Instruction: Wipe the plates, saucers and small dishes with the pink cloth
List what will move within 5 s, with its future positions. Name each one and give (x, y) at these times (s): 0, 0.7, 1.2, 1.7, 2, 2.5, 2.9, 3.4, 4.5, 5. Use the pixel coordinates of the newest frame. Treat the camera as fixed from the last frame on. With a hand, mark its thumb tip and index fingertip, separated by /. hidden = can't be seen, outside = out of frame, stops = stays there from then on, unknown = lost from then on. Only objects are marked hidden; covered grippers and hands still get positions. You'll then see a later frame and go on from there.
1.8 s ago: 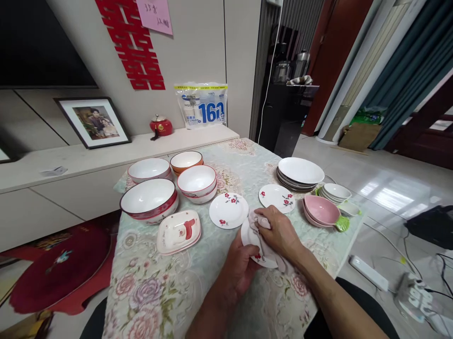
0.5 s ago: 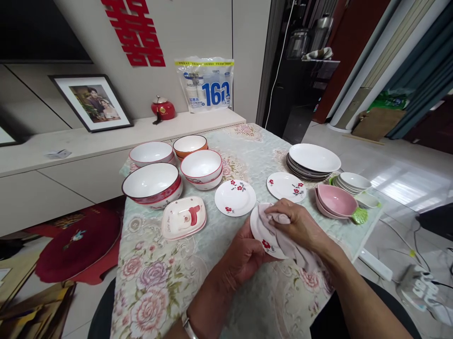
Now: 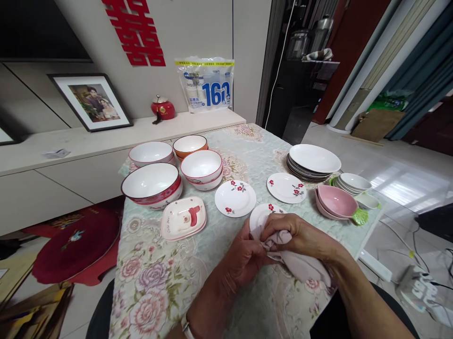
pink cloth: (297, 260) (283, 235) (294, 265) (278, 240) (287, 246) (282, 248) (300, 275) (312, 253) (286, 229) (289, 273)
left hand: (268, 258)/(271, 219) (275, 258)/(267, 210) (268, 255)/(267, 212) (273, 262)/(270, 214) (273, 261)/(261, 208) (275, 260)/(264, 208) (257, 223)/(255, 204) (252, 220)/(252, 210) (252, 220)/(263, 214) (243, 215)/(266, 212)
right hand: (267, 244)/(261, 243) (279, 213)/(276, 208) (271, 245)/(264, 245) (269, 216)/(262, 210) (284, 213)/(282, 212) (271, 219)/(266, 213) (275, 258)/(266, 256) (292, 228)/(286, 224) (280, 209)/(275, 204) (259, 247)/(254, 244)

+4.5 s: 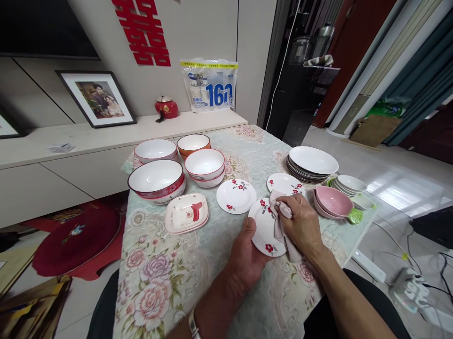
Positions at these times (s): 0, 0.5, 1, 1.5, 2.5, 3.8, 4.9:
white saucer with red flowers: (268, 228) (265, 222) (262, 223) (264, 225) (272, 231) (278, 224) (268, 222)
pink cloth: (285, 226) (287, 265) (279, 243) (275, 245) (293, 233) (283, 200) (293, 205)
left hand: (252, 217)/(263, 211) (244, 211)/(265, 209) (248, 214)/(260, 204) (252, 215)/(266, 208) (254, 216)/(266, 210) (265, 236)/(275, 218) (260, 222)/(257, 209)
right hand: (279, 207)/(274, 202) (259, 242)/(254, 239) (277, 212)/(275, 208) (263, 222)/(258, 216) (280, 204)/(276, 198) (289, 196)/(274, 201) (297, 193)/(289, 190)

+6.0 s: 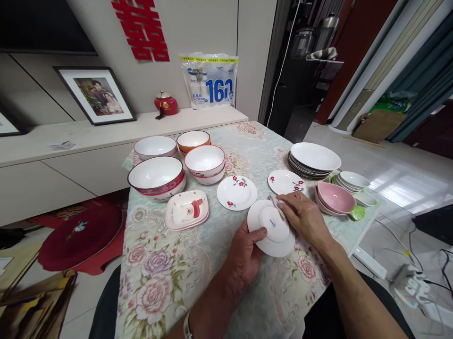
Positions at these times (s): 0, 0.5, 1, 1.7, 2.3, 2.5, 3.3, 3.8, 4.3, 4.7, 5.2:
white saucer with red flowers: (271, 228) (272, 238) (273, 232) (273, 234) (273, 235) (272, 235) (271, 233) (270, 229) (270, 230) (268, 230) (266, 227)
pink cloth: (279, 206) (260, 221) (282, 207) (271, 215) (264, 215) (254, 224) (260, 234) (269, 214) (268, 215) (263, 229) (267, 250)
left hand: (270, 228)/(267, 211) (274, 236)/(270, 216) (272, 231)/(268, 213) (273, 235)/(267, 211) (272, 247)/(269, 212) (272, 250)/(270, 222) (256, 220)/(265, 220) (251, 216)/(262, 207) (250, 215)/(263, 206) (249, 213)/(264, 211) (248, 212)/(266, 210)
right hand: (281, 204)/(276, 198) (264, 225)/(253, 214) (287, 205)/(281, 199) (270, 215)/(264, 208) (267, 214)/(260, 210) (260, 229)/(252, 232) (262, 239)/(257, 243) (272, 216)/(266, 212) (271, 216)/(265, 212) (261, 231)/(254, 228) (267, 256)/(265, 263)

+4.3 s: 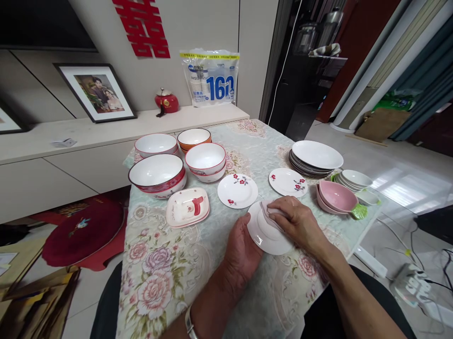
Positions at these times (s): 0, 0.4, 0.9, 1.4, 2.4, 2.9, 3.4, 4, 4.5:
pink cloth: (269, 213) (264, 227) (268, 247) (271, 219) (278, 218) (263, 216) (281, 219) (279, 217) (258, 220)
left hand: (251, 213)/(264, 204) (249, 211)/(265, 209) (249, 210)/(267, 208) (258, 216)/(263, 206) (256, 217)/(261, 206) (255, 215)/(264, 210) (259, 227)/(257, 210) (252, 214)/(261, 208) (250, 213)/(262, 209)
right hand: (272, 214)/(266, 210) (261, 229)/(255, 226) (267, 254)/(266, 261) (273, 216)/(267, 215) (276, 206)/(271, 203) (268, 214)/(260, 207) (280, 206)/(274, 203) (279, 207)/(273, 204) (266, 215)/(255, 206)

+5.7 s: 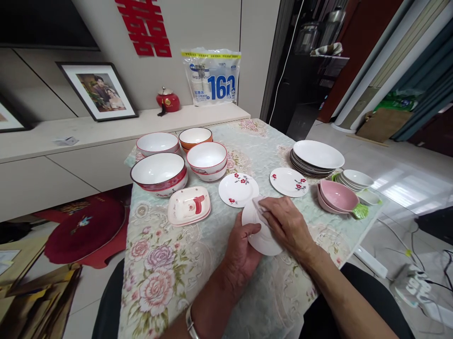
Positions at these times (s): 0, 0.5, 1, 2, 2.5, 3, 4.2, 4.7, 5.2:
pink cloth: (263, 210) (275, 213) (257, 208) (272, 212) (252, 210) (264, 212) (271, 210) (261, 228) (280, 216)
left hand: (263, 227)/(257, 204) (266, 229)/(261, 205) (264, 220)/(264, 203) (252, 213)/(261, 207) (248, 211)/(259, 206) (252, 212)/(266, 207) (250, 211)/(264, 206) (251, 211)/(263, 209) (255, 213)/(265, 208)
right hand: (268, 214)/(258, 204) (277, 206)/(270, 202) (267, 213)/(255, 203) (275, 207)/(269, 199) (258, 221)/(250, 206) (269, 214)/(262, 203) (271, 209)/(268, 205) (265, 230)/(254, 225) (279, 208)/(273, 201)

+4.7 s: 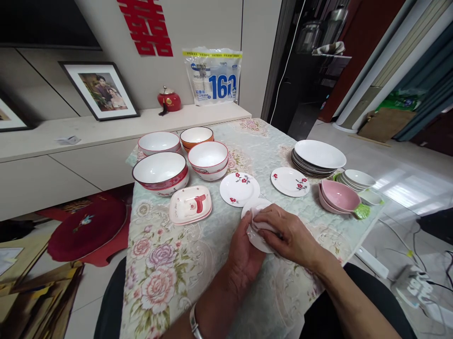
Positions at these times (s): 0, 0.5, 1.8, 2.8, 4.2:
white saucer with red flowers: (262, 225) (266, 226) (276, 226) (272, 221) (275, 226)
pink cloth: (263, 227) (281, 216) (306, 238) (298, 203) (287, 206)
left hand: (252, 211)/(264, 208) (256, 213)/(266, 207) (274, 248)/(294, 224) (272, 234)/(264, 206) (278, 246)/(273, 209)
right hand: (266, 229)/(255, 224) (280, 207)/(274, 200) (285, 207)/(279, 199) (300, 193)/(294, 184) (292, 200)/(290, 188)

